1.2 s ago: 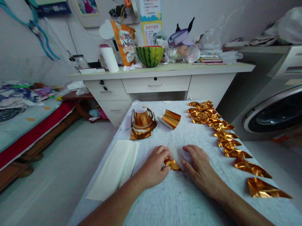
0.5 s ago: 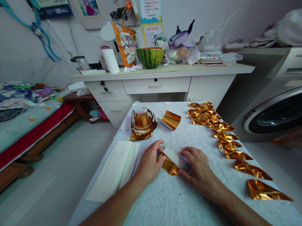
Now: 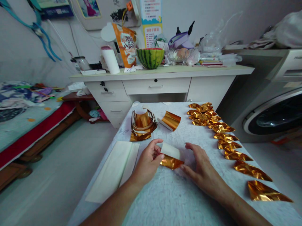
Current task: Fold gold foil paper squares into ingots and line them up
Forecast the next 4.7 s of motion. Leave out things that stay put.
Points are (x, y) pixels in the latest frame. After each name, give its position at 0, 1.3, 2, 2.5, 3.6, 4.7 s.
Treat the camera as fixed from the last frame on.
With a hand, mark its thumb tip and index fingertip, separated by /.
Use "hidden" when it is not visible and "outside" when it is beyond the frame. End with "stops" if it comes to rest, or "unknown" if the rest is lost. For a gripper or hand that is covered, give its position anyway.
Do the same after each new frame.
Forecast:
gold foil paper square with white back: (171, 156) (180, 161) (179, 164) (177, 161) stops
left hand: (163, 155)/(163, 142) (179, 174)/(178, 176) (178, 179)/(179, 181) (177, 175)/(175, 177) (171, 172)/(171, 176) (170, 173)/(170, 172)
right hand: (182, 165)/(185, 146) (184, 157)/(186, 150) (186, 164)/(182, 170) (180, 175)/(179, 176) (179, 169)/(181, 175) (179, 170)/(180, 173)

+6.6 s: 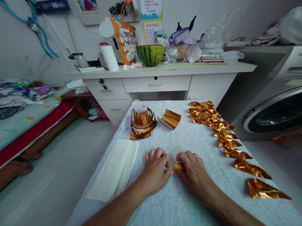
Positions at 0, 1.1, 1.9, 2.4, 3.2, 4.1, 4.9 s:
gold foil paper square with white back: (176, 161) (178, 161) (177, 158) (178, 151) (175, 155) (174, 158) (171, 152)
left hand: (169, 171)/(169, 168) (169, 171)/(169, 167) (171, 171)/(169, 145) (171, 157)/(169, 152) (166, 154)/(168, 147) (167, 155)/(166, 139) (166, 153)/(163, 144)
right hand: (181, 168)/(176, 163) (193, 153)/(188, 149) (184, 155)/(187, 151) (185, 156)/(184, 152) (178, 167)/(176, 148) (175, 170)/(175, 149) (180, 173)/(179, 144)

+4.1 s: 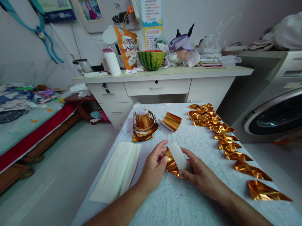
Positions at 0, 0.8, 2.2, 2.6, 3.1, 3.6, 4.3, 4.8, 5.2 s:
gold foil paper square with white back: (176, 160) (172, 154) (172, 160) stops
left hand: (169, 157)/(167, 142) (167, 155)/(165, 147) (166, 169)/(170, 172) (167, 166)/(170, 172) (169, 171)/(170, 171) (166, 168)/(170, 171) (170, 171)/(170, 171) stops
right hand: (177, 172)/(176, 151) (182, 175)/(180, 146) (177, 170)/(175, 174) (175, 168)/(175, 172) (175, 168)/(177, 172) (174, 167)/(177, 171) (175, 167)/(176, 171) (175, 167)/(176, 169) (175, 167)/(176, 168)

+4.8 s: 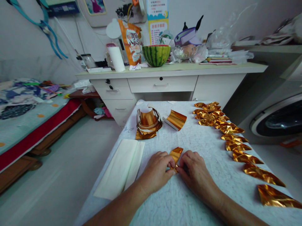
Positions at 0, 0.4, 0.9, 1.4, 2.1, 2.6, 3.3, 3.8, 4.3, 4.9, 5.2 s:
gold foil paper square with white back: (176, 159) (176, 158) (177, 159) (179, 160) (179, 165) (179, 166) (181, 164) (181, 163) (176, 168) (177, 165) (177, 164)
left hand: (174, 170)/(174, 170) (175, 169)/(174, 170) (174, 169)/(174, 170) (172, 170)/(174, 170) (170, 165)/(175, 168) (171, 166)/(171, 162) (175, 156)/(176, 155) (174, 153)/(175, 152) (170, 155)/(174, 155) (171, 155)/(174, 154) (172, 157)/(179, 157)
right hand: (179, 167)/(181, 169) (179, 167)/(181, 168) (179, 167)/(180, 164) (191, 167)/(189, 157) (188, 157)/(182, 162) (187, 161)/(185, 161) (188, 158)/(189, 163) (187, 159)/(185, 152) (183, 169)/(175, 158) (186, 164)/(180, 164) (186, 167)/(182, 171)

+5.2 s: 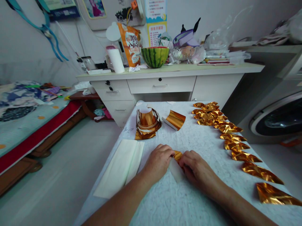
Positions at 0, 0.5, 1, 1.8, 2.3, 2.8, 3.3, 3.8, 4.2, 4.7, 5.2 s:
left hand: (171, 156)/(178, 156) (171, 164)/(179, 158) (172, 167)/(177, 170) (175, 169)/(177, 172) (173, 168)/(176, 170) (174, 167)/(175, 170) (173, 168)/(175, 170) (173, 167)/(176, 169) (172, 167)/(176, 168) (171, 168)/(176, 168) (173, 168)/(179, 162)
right hand: (186, 166)/(182, 171) (186, 180)/(181, 175) (182, 172)/(180, 175) (187, 167)/(183, 170) (184, 170)/(182, 170) (183, 169)/(181, 170) (183, 170)/(182, 169) (182, 169)/(181, 169) (178, 168)/(181, 169) (184, 171)/(176, 166) (182, 169)/(176, 164)

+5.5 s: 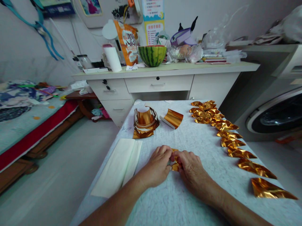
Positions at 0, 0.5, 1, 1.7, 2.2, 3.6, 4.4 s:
left hand: (168, 167)/(177, 159) (162, 168)/(174, 162) (166, 154)/(174, 151) (170, 161)/(175, 163) (169, 164)/(175, 165) (172, 163)/(174, 166) (172, 159)/(168, 161)
right hand: (184, 169)/(174, 161) (182, 173)/(179, 167) (179, 166)/(179, 171) (188, 165)/(187, 169) (187, 171)/(183, 171) (190, 163)/(188, 169) (189, 158)/(190, 167)

